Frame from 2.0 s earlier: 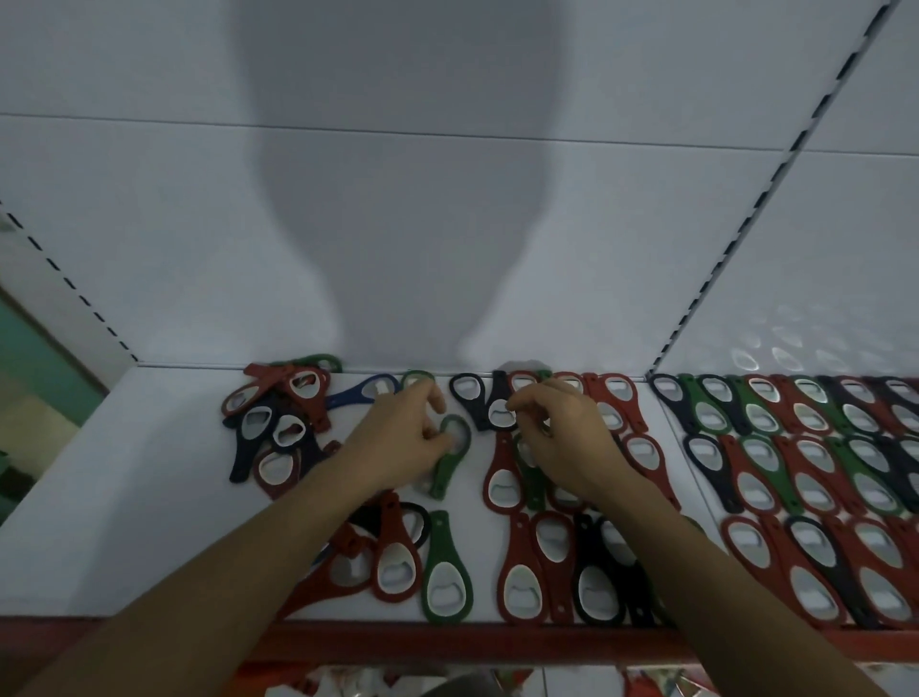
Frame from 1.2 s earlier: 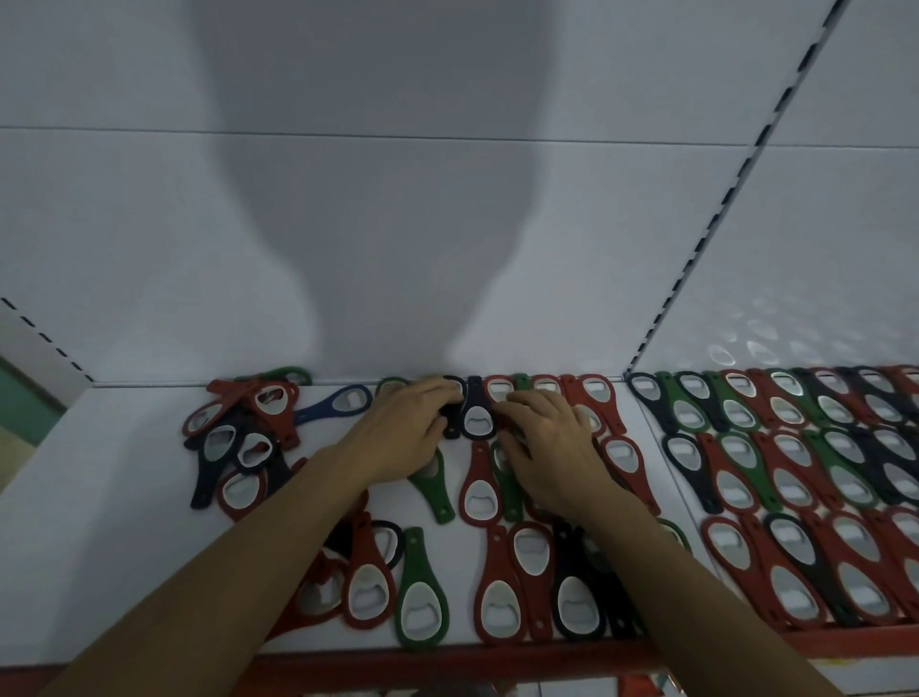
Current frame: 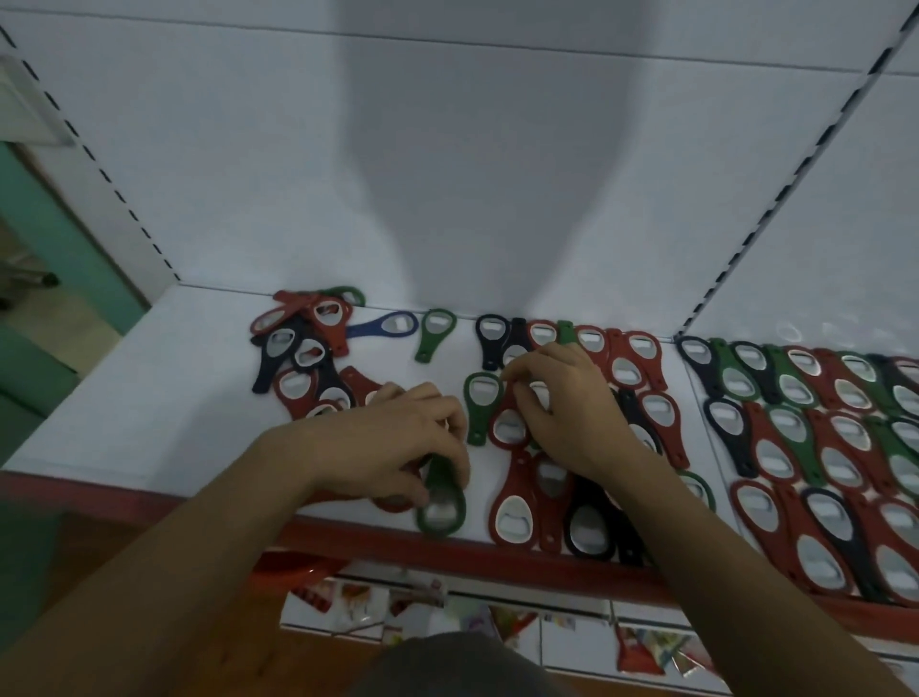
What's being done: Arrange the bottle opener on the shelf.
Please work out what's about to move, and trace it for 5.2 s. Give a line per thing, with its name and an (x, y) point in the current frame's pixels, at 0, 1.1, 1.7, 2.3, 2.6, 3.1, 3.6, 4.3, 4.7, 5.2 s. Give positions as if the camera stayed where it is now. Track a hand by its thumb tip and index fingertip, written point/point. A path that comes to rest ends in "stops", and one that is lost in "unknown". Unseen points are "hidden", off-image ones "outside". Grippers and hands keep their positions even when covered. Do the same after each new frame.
green bottle opener: (442, 499) (478, 484) stops
green bottle opener: (434, 331) (434, 331) (434, 331) (434, 331) (434, 331) (434, 331) (449, 324) (462, 354) (471, 347) (467, 341)
left hand: (440, 496)/(468, 477) (485, 496)/(495, 450) (500, 505)/(486, 469) (475, 434)/(472, 404) (479, 405)/(480, 380) (483, 370)/(478, 349) (420, 332)/(422, 324) (444, 335)/(446, 330) (450, 345)/(462, 318) (377, 341)/(384, 322)
right hand: (521, 382)/(506, 377) (523, 463)/(515, 455) (522, 457)/(509, 453) (580, 412)/(557, 392) (584, 390)/(584, 361) (596, 372)/(609, 347) (485, 321)/(480, 309) (524, 339)/(519, 326) (511, 347)/(510, 320) (368, 396)/(385, 381)

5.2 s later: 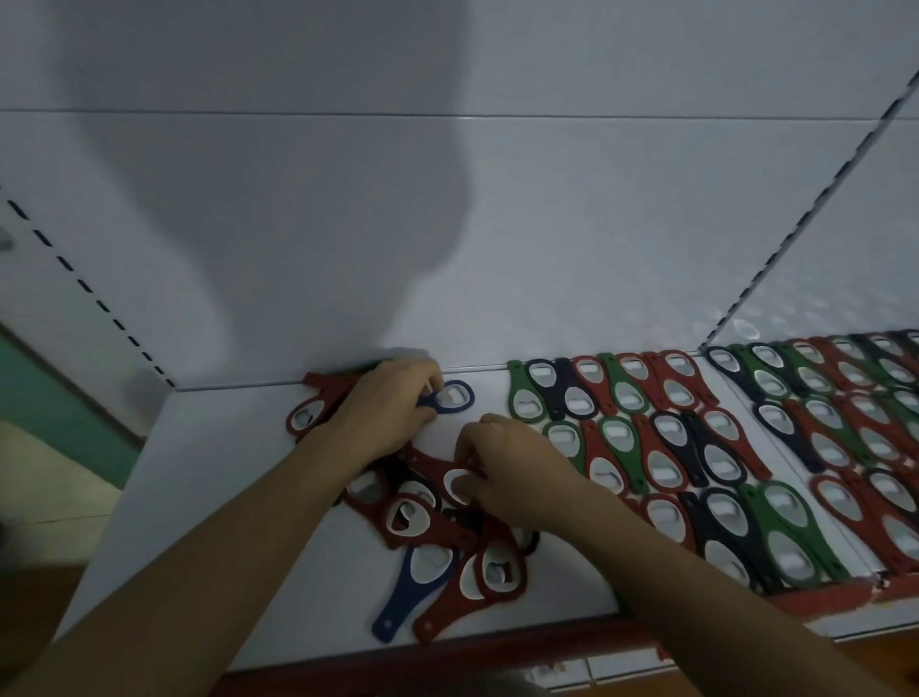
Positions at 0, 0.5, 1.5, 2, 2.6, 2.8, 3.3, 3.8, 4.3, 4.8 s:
blue bottle opener: (447, 397) (429, 369) (508, 411) (523, 436) (565, 559) (578, 565) (584, 575) (574, 570) stops
red bottle opener: (447, 479) (530, 403) (537, 464) stops
bunch of bottle openers: (444, 539) (444, 539) (444, 539) (444, 539) (444, 539) (444, 539) (444, 539) (438, 535) (493, 534) (396, 501)
left hand: (434, 412)/(437, 390) (434, 373)/(449, 382) (534, 429)/(511, 423) (560, 469)/(546, 425) (532, 570)/(565, 561) (583, 572)/(580, 545) (593, 586)/(592, 546) (587, 567)/(538, 464) (536, 559)/(517, 461) (414, 498)/(414, 469)
right hand: (452, 477)/(460, 455) (542, 399)/(542, 399) (566, 423)/(560, 387) (572, 419)/(564, 381) (595, 504)/(574, 447) (592, 506)/(573, 446) (595, 513)/(577, 444) (617, 457)/(604, 419) (587, 466)/(572, 432) (471, 564)/(461, 504)

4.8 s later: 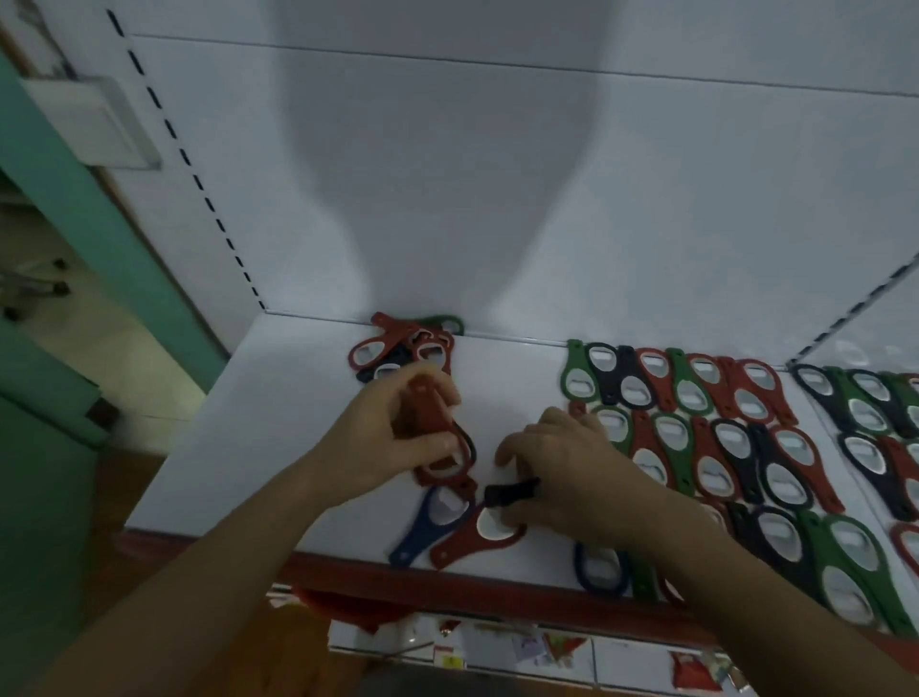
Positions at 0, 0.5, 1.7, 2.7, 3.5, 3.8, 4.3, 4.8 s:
bunch of bottle openers: (435, 435) (401, 443) (365, 348) (353, 337) (308, 336) (328, 342) (324, 339) (362, 348)
red bottle opener: hidden (459, 530) (366, 415) stops
left hand: (452, 439)/(457, 412) (406, 401)/(396, 424) (402, 325)/(418, 328) (372, 371)/(346, 333) (348, 328)/(354, 311) (371, 312)/(390, 314) (324, 276)/(392, 298) (407, 318)/(427, 321)
right hand: (494, 515)/(496, 462) (477, 530)/(441, 486) (427, 338)/(419, 341) (406, 363)/(419, 345) (434, 354)/(421, 330) (366, 365)/(354, 309) (369, 371)/(368, 300) (413, 352)/(429, 327)

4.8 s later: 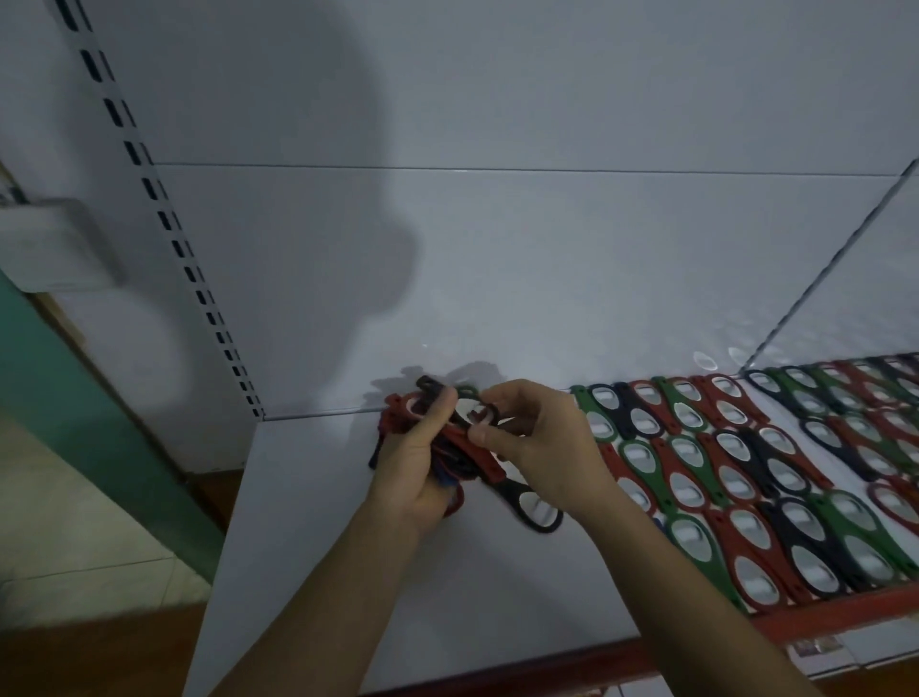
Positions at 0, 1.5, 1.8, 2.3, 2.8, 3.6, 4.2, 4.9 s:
bunch of bottle openers: (435, 438) (521, 447) (545, 453) (535, 440) (572, 458) (582, 479) (639, 560) (597, 474)
black bottle opener: (462, 404) (553, 409) (564, 408) stops
red bottle opener: hidden (549, 426) (585, 431) (592, 468) (618, 481) (616, 478) (625, 476) (625, 476)
red bottle opener: hidden hidden hidden hidden (573, 448) (641, 569) stops
left hand: (459, 398)/(466, 396) (539, 418)/(534, 410) (571, 415)/(558, 406) (563, 448)/(550, 419) (607, 410)/(585, 426) (606, 493)/(609, 463) (668, 594)/(652, 539) (611, 490)/(603, 494)
right hand: (472, 430)/(480, 402) (566, 427)/(545, 416) (589, 400)/(569, 376) (588, 436)/(588, 430) (614, 454)/(595, 433) (632, 503)/(611, 498) (651, 495)/(621, 447) (639, 474)/(620, 437)

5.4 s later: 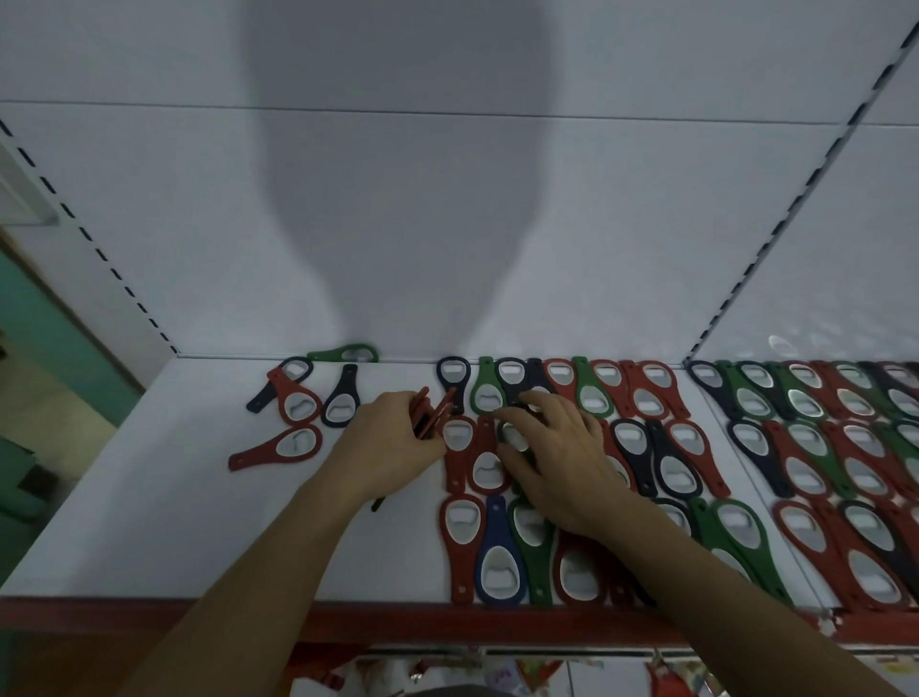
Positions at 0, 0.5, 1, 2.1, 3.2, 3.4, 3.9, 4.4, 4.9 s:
bunch of bottle openers: (427, 415) (434, 369) (403, 385) (336, 381) (374, 437) (375, 424) (413, 459) (419, 387) (397, 386)
red bottle opener: hidden hidden (424, 349) (425, 380) (435, 385) stops
black bottle opener: hidden hidden (411, 407) (364, 369) (418, 432) (413, 450) (423, 458) stops
left hand: (444, 436)/(429, 437) (457, 384)/(451, 380) (439, 344)/(451, 361) (363, 350)/(376, 355) (378, 448)/(345, 452) (390, 430)/(363, 437) (434, 483)/(440, 436) (435, 396)/(433, 383) (437, 346)/(431, 361)
right hand: (502, 444)/(497, 407) (489, 400)/(496, 371) (427, 385)/(438, 321) (420, 391)/(415, 388) (445, 442)/(424, 432) (438, 460)/(416, 450) (470, 427)/(476, 393) (473, 425)/(477, 393) (466, 391)/(473, 356)

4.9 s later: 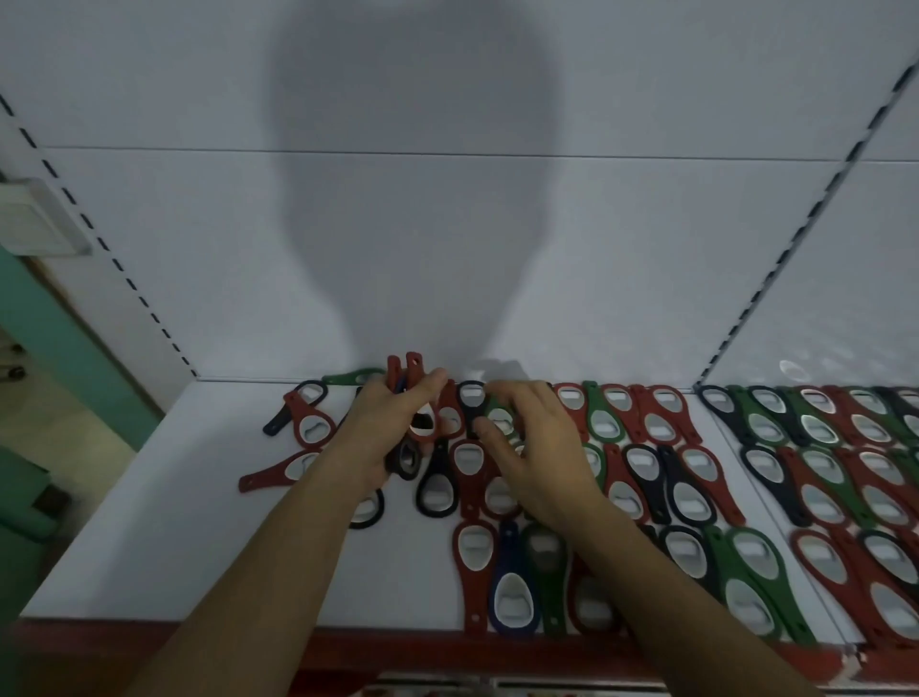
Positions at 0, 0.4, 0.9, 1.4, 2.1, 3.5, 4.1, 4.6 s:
bunch of bottle openers: (408, 412) (358, 456) (365, 483) (402, 516) (418, 540) (327, 407) (331, 397) (372, 481)
red bottle opener: (419, 404) (410, 431) (419, 532) (435, 583) stops
red bottle opener: hidden hidden hidden hidden hidden (354, 413) (395, 408) (399, 467)
left hand: (447, 374)/(441, 388) (408, 391)/(404, 422) (406, 503)/(393, 515) (431, 543)/(411, 534) (449, 562)/(444, 528) (336, 379)/(334, 361) (359, 391)/(363, 402) (389, 491)/(403, 460)
right hand: (476, 418)/(483, 384) (430, 451)/(428, 443) (425, 547)/(432, 531) (495, 460)/(493, 452) (470, 526)/(472, 476) (432, 402)/(419, 396) (418, 405)/(407, 402) (449, 451)/(425, 441)

